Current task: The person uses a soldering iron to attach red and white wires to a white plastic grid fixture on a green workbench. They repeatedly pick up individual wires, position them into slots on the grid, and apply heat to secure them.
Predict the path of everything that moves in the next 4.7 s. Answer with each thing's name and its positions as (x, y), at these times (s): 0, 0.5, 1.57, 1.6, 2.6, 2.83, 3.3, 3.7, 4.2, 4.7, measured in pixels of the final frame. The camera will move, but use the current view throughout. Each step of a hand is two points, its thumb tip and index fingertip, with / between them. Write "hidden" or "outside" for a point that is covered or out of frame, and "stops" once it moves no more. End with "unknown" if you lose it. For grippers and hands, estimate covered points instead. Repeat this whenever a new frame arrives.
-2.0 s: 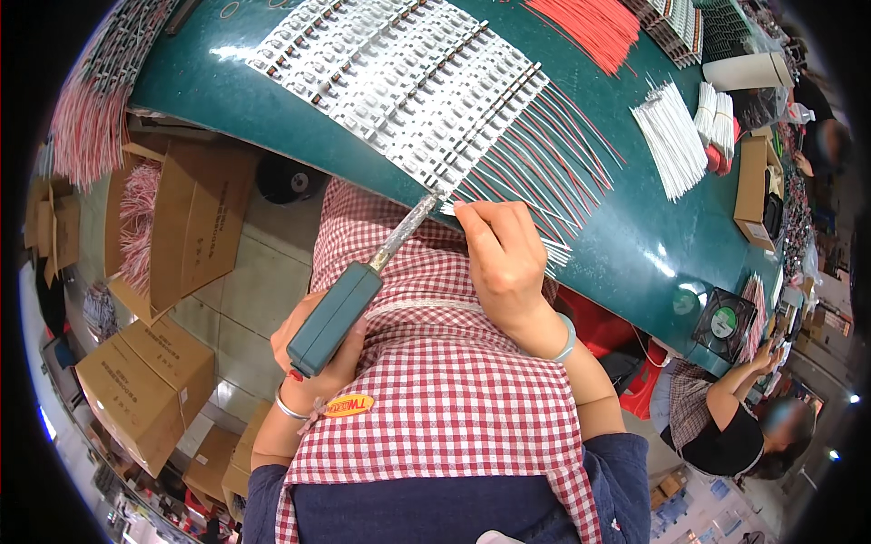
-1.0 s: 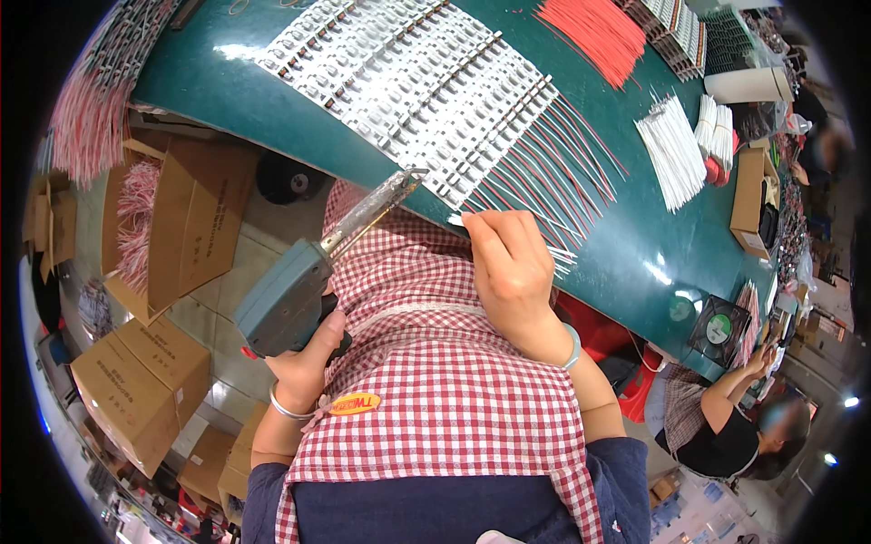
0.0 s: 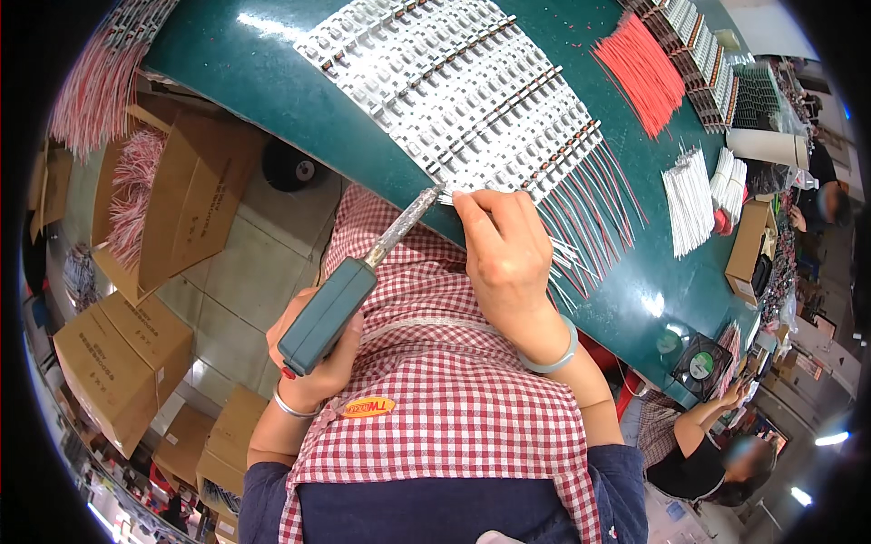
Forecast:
dark green soldering gun: (342, 298) (345, 302) (361, 290) (361, 290) (361, 285) (366, 281) (361, 280) (292, 243) (367, 272) (379, 273)
bunch of white wires: (510, 224) (511, 225) (519, 220) (519, 220) (528, 212) (529, 212) (528, 211) (533, 211) (538, 204) (535, 202)
left hand: (353, 321)/(344, 301) (352, 317)/(345, 302) (364, 310)/(356, 289) (365, 309)/(356, 289) (368, 308)/(362, 289) (371, 302)/(365, 286) (368, 302)/(361, 286) (317, 300)/(310, 248) (382, 314)/(372, 288) (385, 307)/(379, 287)
right hand: (473, 218)/(463, 195) (470, 224)/(464, 195) (477, 215)/(475, 185) (477, 214)/(475, 185) (489, 207)/(485, 177) (490, 208)/(485, 178) (487, 209)/(485, 179) (491, 208)/(489, 179) (501, 194)/(495, 170) (495, 196)/(494, 171)

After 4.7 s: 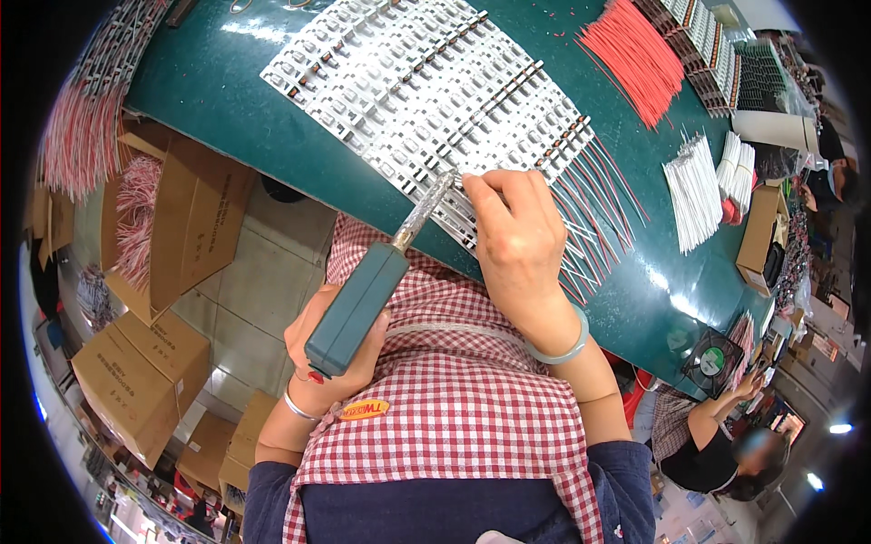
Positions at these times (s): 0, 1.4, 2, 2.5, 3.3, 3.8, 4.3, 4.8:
dark green soldering gun: (370, 287) (374, 283) (360, 286) (379, 275) (366, 277) (381, 268) (368, 274) (372, 264)
bunch of white wires: (521, 208) (531, 201) (543, 195) (539, 192) (553, 188) (547, 186) (548, 187) (561, 182)
left hand: (379, 320)/(370, 301) (380, 316)/(376, 300) (377, 320)/(365, 294) (384, 314)/(381, 294) (381, 312)/(373, 284) (386, 308)/(384, 285) (383, 308)/(375, 283) (386, 303)/(377, 273)
right hand: (480, 204)/(475, 179) (491, 198)/(486, 171) (504, 197)/(501, 164) (502, 195)/(497, 163) (513, 190)/(509, 157) (507, 186)/(503, 153) (504, 186)/(503, 155) (524, 183)/(519, 149)

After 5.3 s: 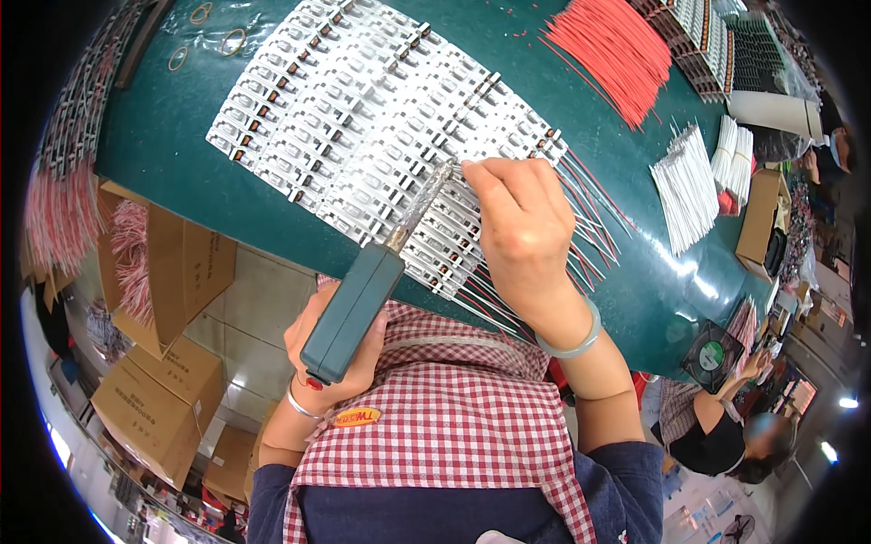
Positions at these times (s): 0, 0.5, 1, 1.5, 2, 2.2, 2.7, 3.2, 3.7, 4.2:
dark green soldering gun: (365, 287) (356, 294) (358, 287) (369, 279) (358, 285) (356, 282) (374, 270) (378, 264) (305, 257) hidden
bunch of white wires: (525, 194) (524, 195) (540, 190) (534, 189) (533, 191) (533, 191) (544, 178) (540, 177) hidden hidden
left hand: (375, 324)/(370, 303) (374, 325)/(365, 303) (374, 323)/(366, 299) (381, 318)/(375, 299) (379, 313)/(371, 292) (379, 313)/(370, 289) (389, 311)/(381, 288) (391, 306)/(382, 287) (342, 287)/(327, 253) (141, 41)/(133, 44)
right hand: (482, 197)/(477, 165) (479, 194)/(476, 165) (499, 191)/(493, 161) (495, 192)/(486, 165) (494, 192)/(488, 165) (496, 192)/(487, 165) (500, 168)/(496, 150) (500, 165)/(492, 149) (502, 167)/(496, 151) (661, 209)/(675, 193)

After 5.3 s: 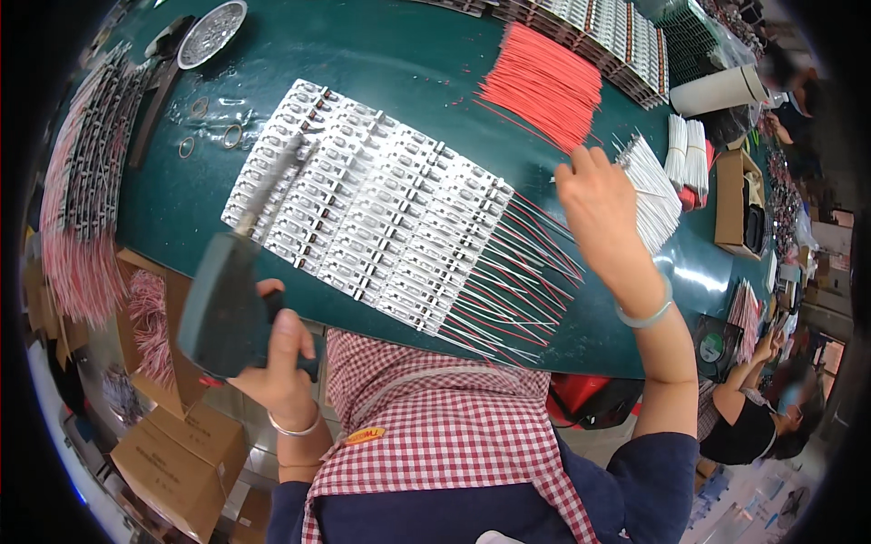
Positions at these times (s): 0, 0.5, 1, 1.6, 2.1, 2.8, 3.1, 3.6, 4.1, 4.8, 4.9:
dark green soldering gun: (229, 288) (331, 292) (362, 288) (368, 286) (361, 288) (368, 279) (370, 274) (370, 274) (357, 274) (379, 257) (381, 257)
bunch of white wires: (599, 197) (517, 203) (506, 209) (505, 207) (506, 207) (507, 203) (507, 202) (507, 201) (518, 199) (515, 190) (515, 190)
left hand: (279, 315)/(247, 278) (366, 328)/(350, 295) (386, 325)/(377, 311) (389, 323)/(383, 313) (386, 323)/(376, 308) (390, 315)/(380, 302) (392, 316)/(383, 304) (393, 315)/(383, 303) (388, 311)/(375, 297) (400, 299)/(391, 285) (400, 299)/(391, 285)
right hand: (574, 191)/(573, 185) (478, 206)/(466, 184) (472, 217)/(459, 193) (468, 217)/(459, 193) (468, 214)/(460, 190) (473, 209)/(463, 184) (472, 207)/(463, 180) (470, 205)/(463, 182) (479, 199)/(472, 177) (479, 191)/(468, 170) (481, 191)/(468, 171)

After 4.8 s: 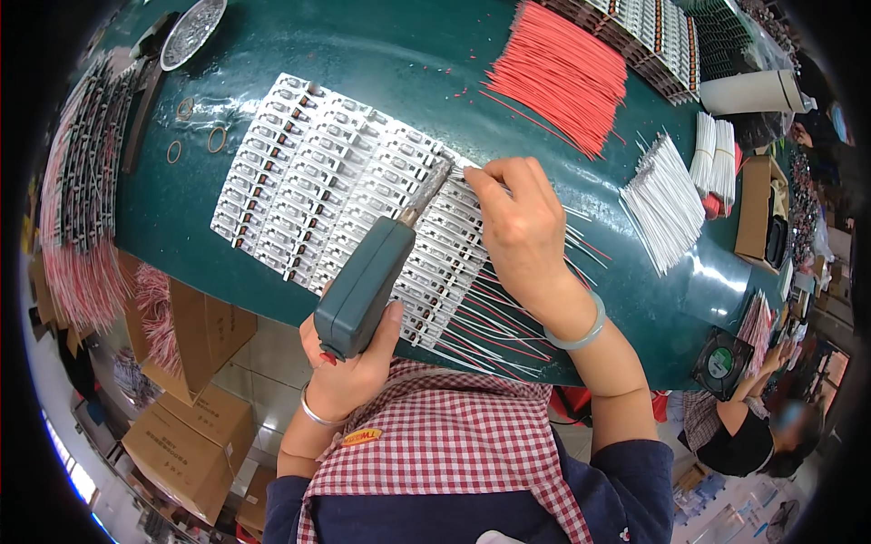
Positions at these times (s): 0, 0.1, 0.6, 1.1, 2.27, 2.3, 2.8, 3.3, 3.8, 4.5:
dark green soldering gun: (374, 267) (376, 267) (339, 281) (322, 278) (309, 282) (309, 282) (317, 276) (360, 258) (381, 252) (360, 269)
bunch of white wires: (525, 194) (526, 195) (525, 195) (651, 219) hidden hidden hidden hidden hidden hidden
bunch of red wires: hidden hidden hidden hidden (598, 118) (598, 118) (579, 144) (525, 187) stops
left hand: (396, 311)/(387, 297) (397, 311)/(387, 297) (376, 322)/(356, 286) (364, 316)/(340, 282) (357, 323)/(334, 282) (357, 323)/(333, 282) (363, 318)/(345, 283) (391, 304)/(376, 285) (401, 300)/(391, 283) (390, 310)/(374, 288)
right hand: (486, 193)/(473, 171) (488, 193)/(473, 173) (486, 197)/(477, 174) (642, 213)/(644, 201) (566, 127)/(553, 116) (565, 131)/(552, 120) (544, 145)/(537, 139) (490, 179)/(480, 163) (495, 185)/(480, 166) (495, 190)/(485, 163)

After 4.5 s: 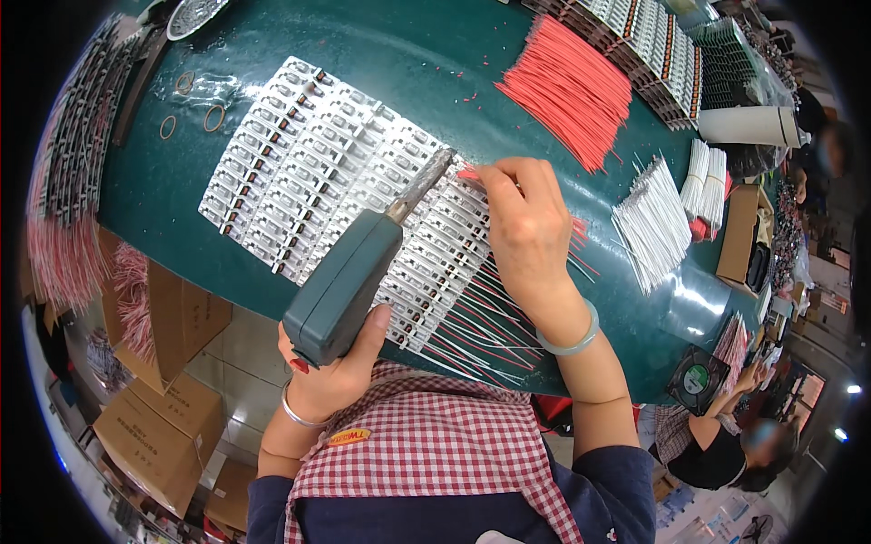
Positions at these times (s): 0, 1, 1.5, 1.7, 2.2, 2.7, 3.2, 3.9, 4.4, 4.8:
dark green soldering gun: (354, 267) (367, 270) (361, 273) (369, 269) (353, 277) (340, 286) (359, 283) (341, 293) (348, 297) (353, 294)
bunch of red wires: (525, 199) (516, 208) (516, 209) (516, 209) (515, 209) (510, 219) (509, 218) (507, 216) (502, 226) (502, 226)
left hand: (382, 311)/(367, 287) (384, 318)/(374, 298) (381, 318)/(371, 298) (387, 317)/(376, 299) (380, 320)/(369, 307) (371, 326)/(356, 304) (378, 326)/(367, 307) (369, 331)/(358, 311) stops

